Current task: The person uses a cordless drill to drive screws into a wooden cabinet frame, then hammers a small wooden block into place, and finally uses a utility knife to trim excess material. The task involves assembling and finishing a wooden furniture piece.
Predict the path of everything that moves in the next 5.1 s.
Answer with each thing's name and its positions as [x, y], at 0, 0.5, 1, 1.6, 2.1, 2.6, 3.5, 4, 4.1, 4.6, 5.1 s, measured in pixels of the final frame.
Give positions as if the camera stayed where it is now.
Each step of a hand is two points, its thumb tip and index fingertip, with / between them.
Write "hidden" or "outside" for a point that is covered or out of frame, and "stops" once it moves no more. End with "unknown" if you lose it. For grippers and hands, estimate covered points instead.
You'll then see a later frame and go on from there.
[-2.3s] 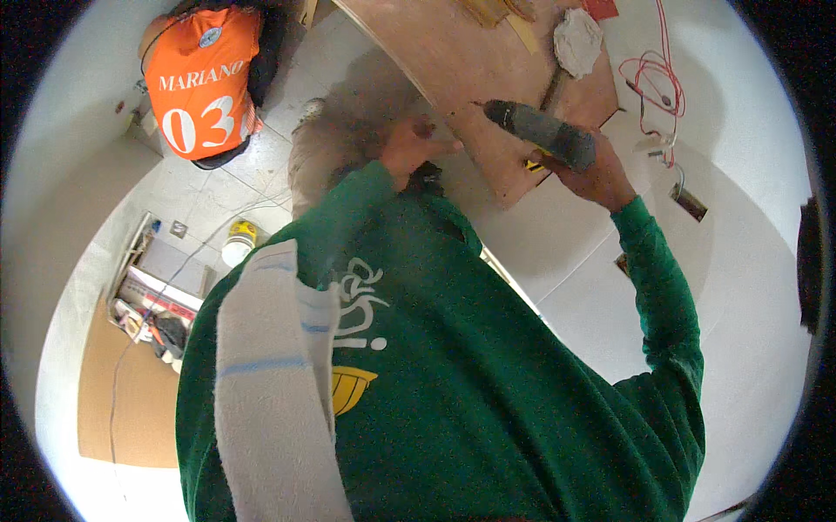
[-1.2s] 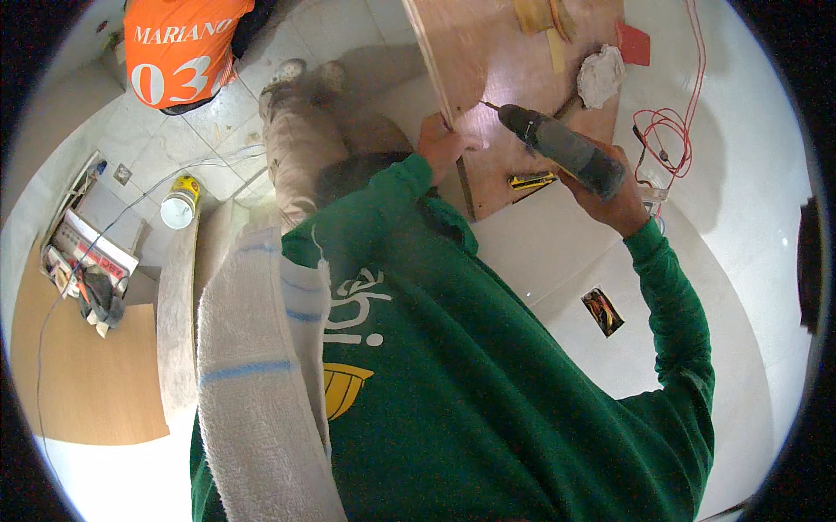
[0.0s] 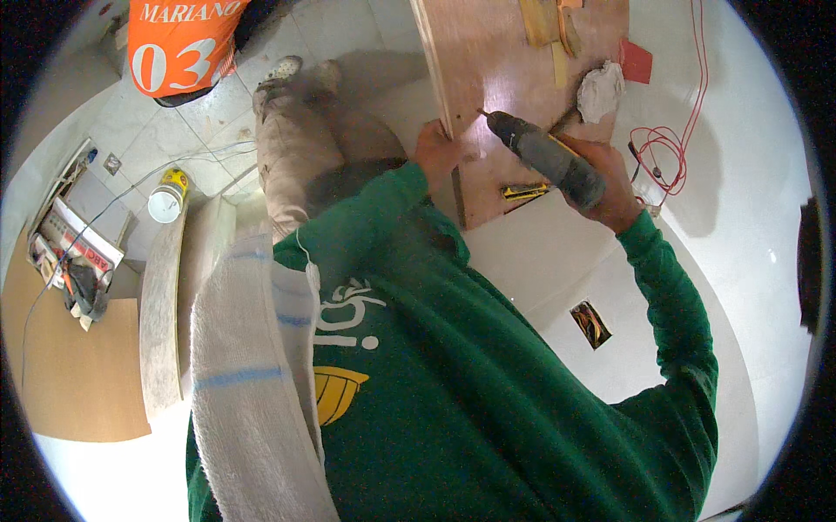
grey and yellow cordless drill: [549, 155] [550, 153] [562, 119] [568, 141] [560, 150] [553, 153] [571, 179] [535, 305] [525, 308] [494, 315] [512, 305]
left hand: [476, 149]/[471, 133] [478, 149]/[474, 131] [452, 107]/[453, 89] unknown
right hand: [554, 177]/[551, 146] [563, 167]/[553, 129] [573, 149]/[577, 118] [557, 155]/[581, 130] [546, 167]/[558, 155] [540, 165]/[555, 159] [554, 186]/[555, 184] [531, 294]/[518, 291] [518, 299]/[508, 295] [490, 303]/[483, 298] [506, 298]/[495, 291]

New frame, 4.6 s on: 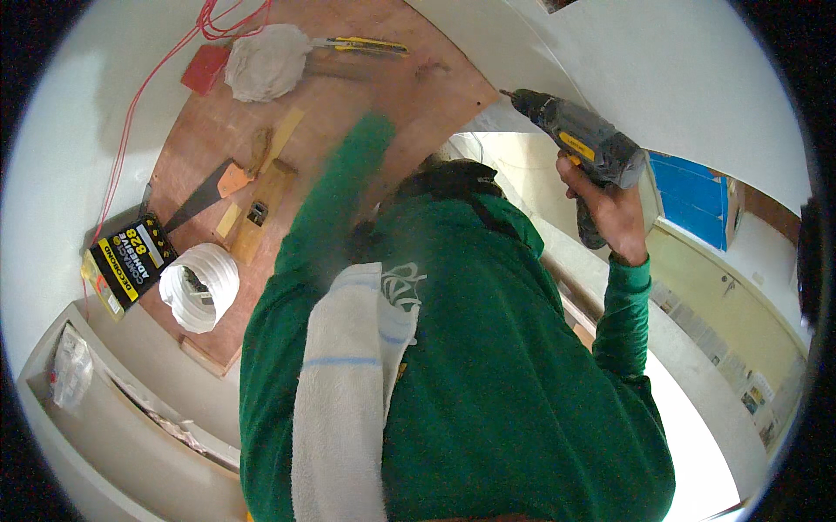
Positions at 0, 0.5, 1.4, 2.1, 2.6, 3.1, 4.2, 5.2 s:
grey and yellow cordless drill: [585, 140] [572, 117] [517, 64] [515, 63] [513, 63] [514, 64] stops
left hand: [433, 74]/[436, 67] [469, 103]/[468, 93] [459, 85]/[462, 77] [466, 86]/[466, 81] [465, 86]/[467, 80] [469, 89]/[468, 81] [469, 88]/[470, 83] [470, 89]/[474, 86]
right hand: [559, 164]/[564, 150] [551, 149]/[553, 140] [507, 98]/[515, 87] [504, 94]/[511, 84] [504, 96]/[513, 90] stops

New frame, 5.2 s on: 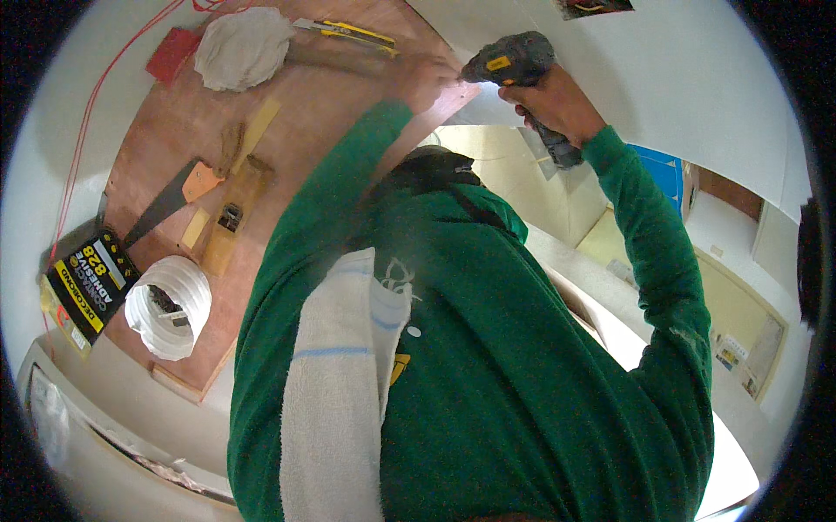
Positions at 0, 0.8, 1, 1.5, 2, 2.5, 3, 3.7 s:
grey and yellow cordless drill: [513, 63] [514, 62] [514, 62] [515, 64] [522, 65] [520, 63] [524, 72] [531, 73]
left hand: [449, 82]/[453, 79] [446, 80]/[454, 79] [452, 83]/[456, 80] [469, 134]/[466, 128] [465, 100]/[455, 93] [473, 101]/[462, 90] [463, 101]/[468, 90] [475, 101]/[478, 95]
right hand: [500, 94]/[505, 85] [504, 93]/[507, 89] [503, 94]/[506, 87] [507, 98]/[510, 92] [506, 97]/[520, 94] [512, 102]/[525, 95] [514, 104]/[524, 100] [525, 104]/[528, 95]

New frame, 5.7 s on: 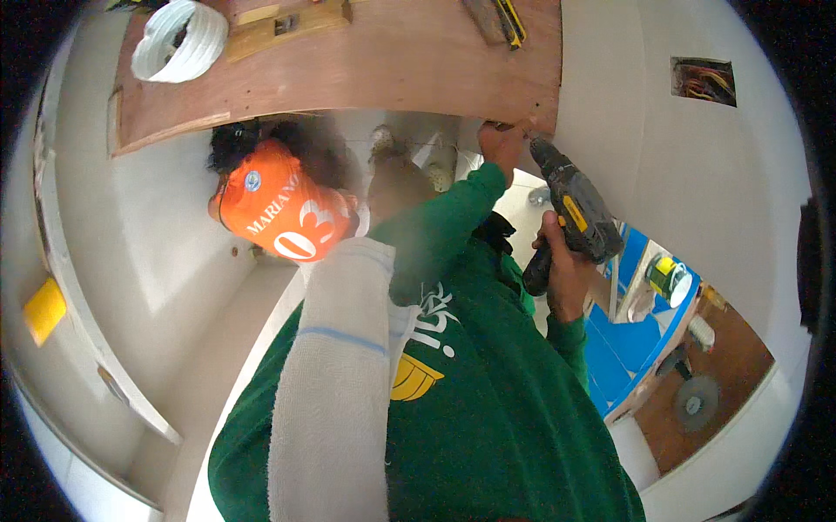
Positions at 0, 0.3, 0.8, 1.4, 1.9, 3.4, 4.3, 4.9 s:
grey and yellow cordless drill: [579, 206] [558, 195] [569, 179] [363, 17] outside outside stops
left hand: [533, 118]/[519, 109] [359, 113]/[350, 111] [450, 179]/[455, 156] [233, 119]/[250, 86] [241, 115]/[258, 83] [517, 126]/[532, 112] [367, 240]/[355, 237] [355, 266]/[356, 269]
right hand: [547, 215]/[550, 218] [534, 211]/[536, 213] [542, 192]/[543, 193] [392, 45]/outside outside [499, 210]/[497, 199] outside outside

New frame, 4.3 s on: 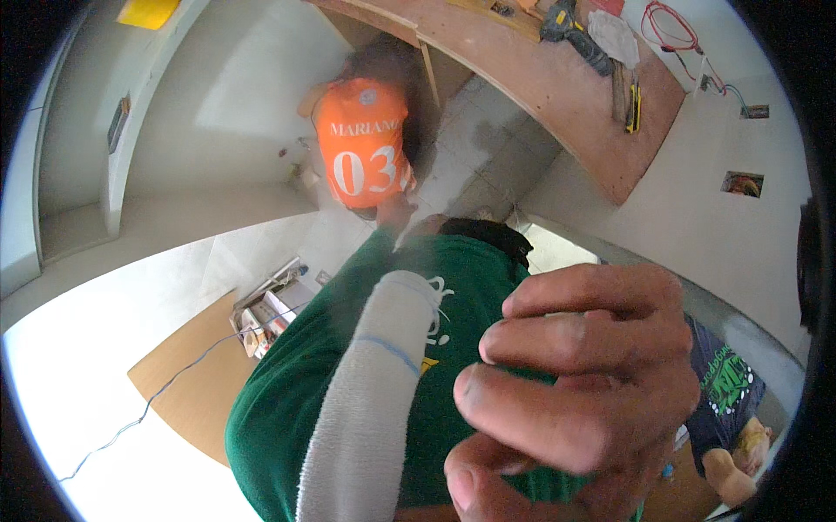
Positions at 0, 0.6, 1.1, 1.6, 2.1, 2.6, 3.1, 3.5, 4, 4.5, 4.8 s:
small light wood-grain strip: outside outside outside outside outside outside [480, 34] [476, 80] [453, 123] [459, 100] [471, 99]
left hand: [414, 210]/[404, 202] [388, 224]/[386, 228] [390, 216]/[385, 220] [426, 243]/[441, 236] [440, 201]/[439, 213] [461, 168]/[456, 162] [467, 147]/[467, 144] [443, 148]/[443, 144] [430, 124]/[423, 119] [479, 144]/[399, 99] [504, 148]/[409, 76]
right hand: [422, 435]/[441, 418] [302, 430]/[279, 427] [408, 259]/[410, 245] [433, 245]/[440, 234] [507, 93]/[516, 96] [493, 4]/outside outside [479, 73]/[465, 60] [462, 114]/[442, 110] [475, 93]/[448, 86] [490, 93]/[455, 77]

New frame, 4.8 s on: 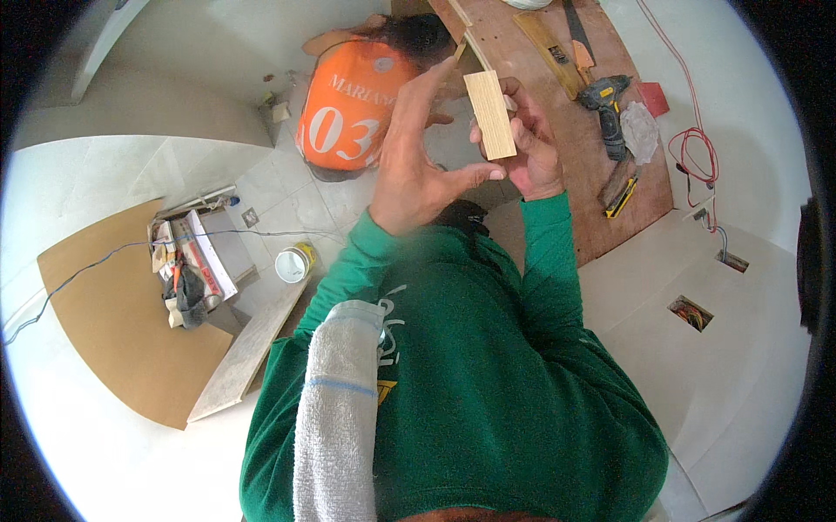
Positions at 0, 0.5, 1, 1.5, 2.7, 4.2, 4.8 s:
small light wood-grain strip: [491, 115] [496, 128] [505, 133] [487, 103] [508, 97] [571, 98] [552, 125]
left hand: [502, 178]/[452, 63] [482, 152]/[487, 77] [492, 158]/[485, 120] [496, 138]/[465, 113] [524, 136]/[487, 103] [577, 133]/[584, 84] [563, 121]/[545, 88]
right hand: [520, 121]/[489, 87] [532, 130]/[497, 100] [558, 118]/[517, 118] [575, 105]/[548, 112] [599, 94]/[576, 96] [627, 102]/[622, 111] [611, 113]/[605, 114]

